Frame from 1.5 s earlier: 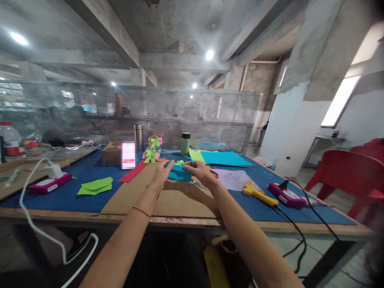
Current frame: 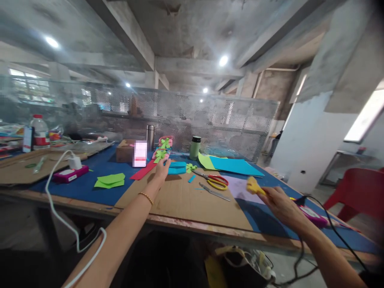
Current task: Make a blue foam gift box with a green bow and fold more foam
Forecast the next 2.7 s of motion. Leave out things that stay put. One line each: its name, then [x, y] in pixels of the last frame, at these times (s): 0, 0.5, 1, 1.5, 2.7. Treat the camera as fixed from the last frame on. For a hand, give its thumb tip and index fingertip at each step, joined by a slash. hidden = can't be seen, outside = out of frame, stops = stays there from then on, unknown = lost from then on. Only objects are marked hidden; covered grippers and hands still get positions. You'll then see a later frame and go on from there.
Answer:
yellow hot glue gun: [259, 190] [197, 164] [195, 171] stops
right hand: [257, 192]/[256, 193] [199, 164]/[197, 173] [197, 172]/[197, 183] [196, 174]/[194, 182] [195, 173]/[194, 182]

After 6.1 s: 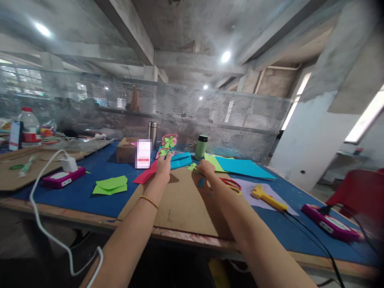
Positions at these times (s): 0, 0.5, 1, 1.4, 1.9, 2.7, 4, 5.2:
blue foam gift box: hidden [181, 162] [181, 163] [183, 164] [185, 171] stops
green foam bow: [193, 167] [193, 167] [196, 163] [211, 146] [192, 172] stops
right hand: [198, 168]/[200, 165] [203, 162]/[203, 162] [198, 164]/[199, 162] [213, 146]/[213, 151] [194, 169]/[197, 174] stops

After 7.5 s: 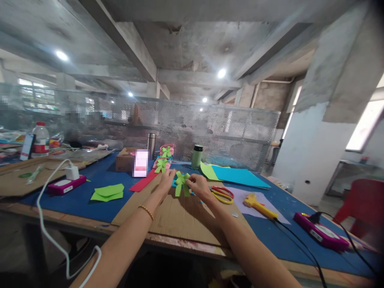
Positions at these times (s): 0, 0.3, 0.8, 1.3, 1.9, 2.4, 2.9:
right hand: [187, 181]/[187, 185] [187, 181]/[187, 184] [186, 180]/[187, 184] [186, 180]/[186, 184] [186, 176]/[188, 183] [195, 173]/[194, 176] [194, 174]/[193, 175]

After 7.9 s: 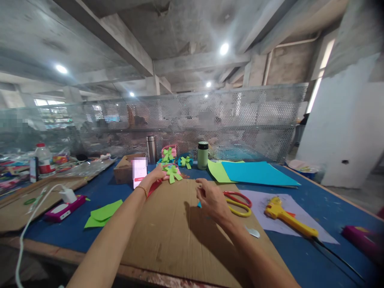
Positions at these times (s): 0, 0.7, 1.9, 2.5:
left hand: [171, 172]/[169, 167] [160, 163]/[160, 162] [200, 195]/[199, 200] [191, 192]/[192, 199]
right hand: [198, 189]/[195, 182] [197, 191]/[193, 187] [219, 178]/[221, 179] [226, 176]/[233, 177]

